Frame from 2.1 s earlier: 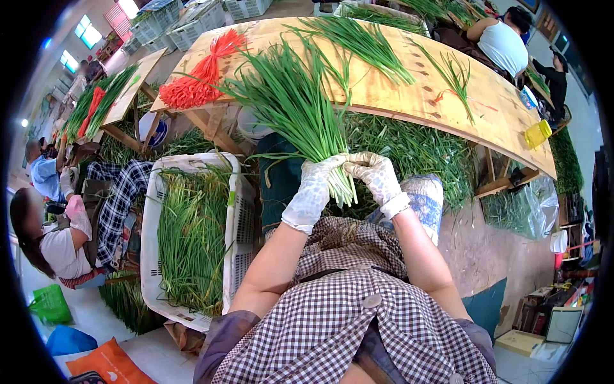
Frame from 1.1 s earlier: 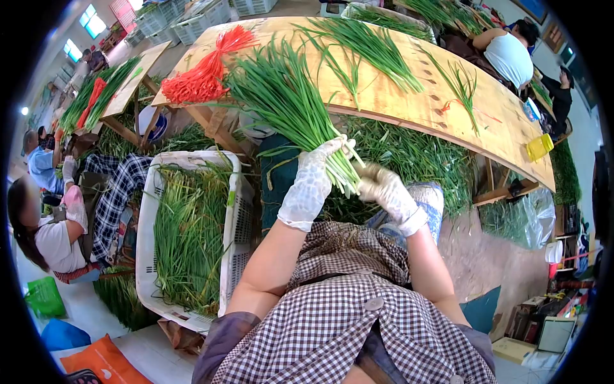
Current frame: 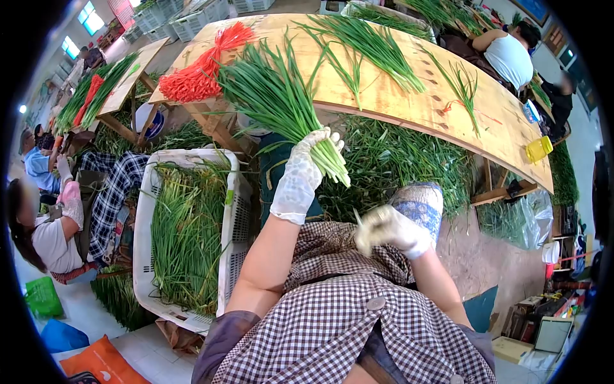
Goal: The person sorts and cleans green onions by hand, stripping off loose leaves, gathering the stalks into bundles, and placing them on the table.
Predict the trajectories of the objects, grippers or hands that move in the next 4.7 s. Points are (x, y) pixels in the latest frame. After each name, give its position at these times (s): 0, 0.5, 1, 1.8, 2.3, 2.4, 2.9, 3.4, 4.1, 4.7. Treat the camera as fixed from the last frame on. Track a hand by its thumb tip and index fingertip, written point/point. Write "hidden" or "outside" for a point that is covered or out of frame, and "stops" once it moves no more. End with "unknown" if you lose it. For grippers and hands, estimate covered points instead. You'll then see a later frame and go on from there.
large bunch of green onions: (283, 104) (286, 54) (314, 109) (305, 107) (313, 111) (315, 111) (316, 104) (302, 64) (307, 92) (318, 108)
small sprig of green onions: (348, 75) (349, 75) (357, 137) (349, 134) (363, 141) (363, 141) (366, 133) hidden hidden hidden
single green onion stalk: hidden hidden hidden hidden hidden hidden hidden hidden (377, 96) (363, 134)
left hand: (322, 131)/(324, 129) (330, 92)/(330, 87) (354, 152)/(353, 147) (344, 143)/(344, 139) (352, 153)/(348, 147) (355, 156)/(351, 148) (355, 154)/(350, 145) (344, 104)/(351, 102) (335, 128)/(343, 123) (352, 152)/(351, 148)
right hand: (369, 243)/(359, 241) (357, 105)/(370, 105) (371, 176)/(370, 173) (379, 179)/(374, 177) (366, 179)/(370, 174) (364, 179)/(368, 174) (368, 168)/(366, 160) (400, 142)/(405, 135) (393, 149)/(384, 150) (371, 168)/(368, 163)

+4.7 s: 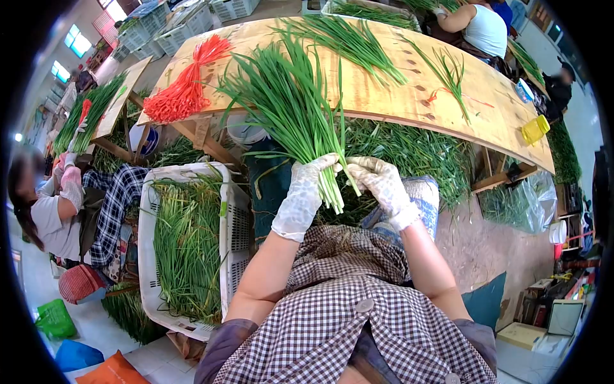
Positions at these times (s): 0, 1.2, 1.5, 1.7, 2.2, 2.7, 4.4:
large bunch of green onions: (293, 113) (289, 115) (288, 117) (290, 116) (282, 114) (284, 110) (264, 97)
single green onion stalk: (341, 134) (338, 148) (337, 147) (337, 141) (328, 136) (328, 129) hidden
left hand: (332, 155)/(331, 150) (328, 156)/(329, 153) (329, 155)/(328, 152) (333, 155)/(330, 151) (326, 153)/(324, 147) (327, 147)/(329, 141) (295, 114)/(301, 114)
right hand: (351, 169)/(350, 164) (349, 165)/(345, 162) (353, 160)/(349, 158) (337, 178)/(347, 166) (363, 171)/(355, 169) (351, 177)/(344, 177) (386, 67)/(375, 72)

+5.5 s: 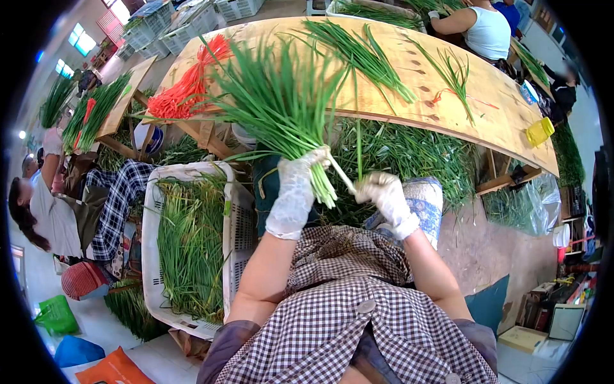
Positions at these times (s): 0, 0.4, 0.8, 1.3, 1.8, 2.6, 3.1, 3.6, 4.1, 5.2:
large bunch of green onions: (285, 108) (288, 109) (292, 113) (283, 110) (283, 93) (282, 115) (278, 116) (287, 117) (285, 116) (273, 103)
left hand: (321, 150)/(317, 146) (331, 148)/(325, 141) (327, 154)/(328, 149) (318, 145)/(321, 142) (324, 129)/(328, 124) (325, 152)/(323, 146) (324, 152)/(319, 148) (330, 158)/(323, 151) (334, 156)/(322, 146) (313, 138)/(320, 129)
right hand: (358, 187)/(356, 187) (346, 164)/(345, 155) (343, 163)/(339, 161) (373, 180)/(366, 180) (401, 91)/(411, 93) (355, 176)/(355, 166) (365, 146)/(371, 146) (343, 174)/(343, 172) (345, 180)/(353, 166) (391, 145)/(393, 144)

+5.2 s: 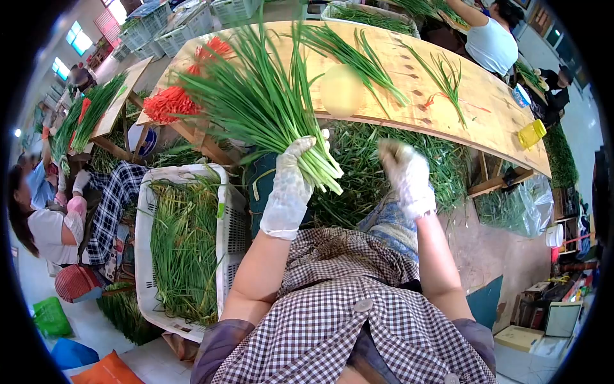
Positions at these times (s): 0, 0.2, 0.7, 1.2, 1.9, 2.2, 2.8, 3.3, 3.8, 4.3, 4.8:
large bunch of green onions: (269, 106) (272, 110) (277, 118) (292, 119) (280, 85) (276, 99) (291, 110) (289, 112) (284, 113) (288, 114) (288, 110)
left hand: (308, 140)/(314, 132) (309, 138)/(317, 128) (327, 158)/(328, 141) (334, 167)/(336, 161) (311, 105)/(315, 104) (314, 127)/(318, 126) (329, 152)/(326, 146) (328, 155)/(320, 147) (322, 151)/(319, 146) (327, 154)/(330, 151) (322, 149)/(325, 148)
right hand: (384, 148)/(386, 147) (384, 110)/(393, 111) (354, 163)/(356, 163) (348, 180)/(351, 173) (412, 82)/(415, 85) (396, 97)/(406, 102) (346, 159)/(343, 158) (336, 169)/(337, 162) (371, 178)/(363, 176) (348, 181)/(344, 181) (395, 123)/(399, 122)

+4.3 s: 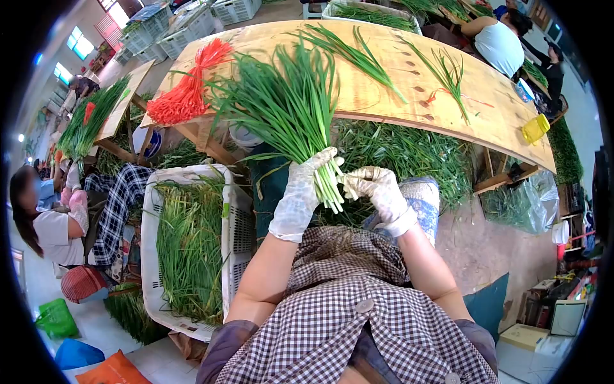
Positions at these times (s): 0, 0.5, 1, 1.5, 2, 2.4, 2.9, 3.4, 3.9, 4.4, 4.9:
large bunch of green onions: (288, 113) (288, 109) (254, 107) (281, 114) (283, 113) (266, 112) (282, 117) (291, 117) (287, 116) (289, 115) (280, 109)
loose bunch of green onions: (364, 61) (364, 61) (354, 73) (330, 126) (331, 128) (317, 125) (342, 115) hidden hidden hidden hidden
left hand: (328, 152)/(331, 149) (323, 148)/(326, 146) (287, 131)/(294, 128) (327, 150)/(320, 144) (326, 153)/(319, 147) (313, 143)/(310, 139) (335, 161)/(329, 153) (326, 165)/(329, 156) (323, 159)/(328, 155) (325, 161)/(325, 155) (311, 156)/(317, 149)
right hand: (349, 179)/(346, 179) (396, 120)/(400, 119) (391, 115)/(375, 120) (351, 165)/(348, 160) (344, 165)/(343, 162) (376, 183)/(382, 183) (339, 177)/(350, 168) (357, 139)/(360, 139) (349, 156)/(353, 158) (341, 169)/(340, 155) (376, 192)/(371, 185)

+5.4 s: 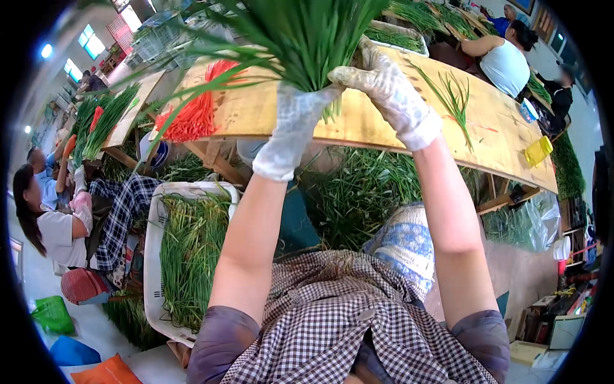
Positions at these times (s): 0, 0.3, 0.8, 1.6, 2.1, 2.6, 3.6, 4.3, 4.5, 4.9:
large bunch of green onions: (312, 43) (339, 44) (320, 108) (323, 120) (323, 122) (342, 126) (501, 91) (309, 123) stops
left hand: (351, 86)/(327, 58) (338, 98)/(340, 86) (355, 151)/(363, 153) (363, 155)/(370, 156) (375, 167)/(381, 161) (393, 241)/(380, 204) (340, 150)/(342, 135) (320, 163)/(332, 158) (324, 175)/(334, 165) (331, 170)/(342, 163)
right hand: (331, 78)/(331, 45) (321, 110)/(331, 76) (358, 135)/(356, 152) (365, 186)/(373, 179) (356, 189)/(384, 153) (352, 206)/(360, 182) (528, 220)/(535, 176) (336, 171)/(364, 138) (351, 171)/(355, 153) (350, 171)/(351, 159)

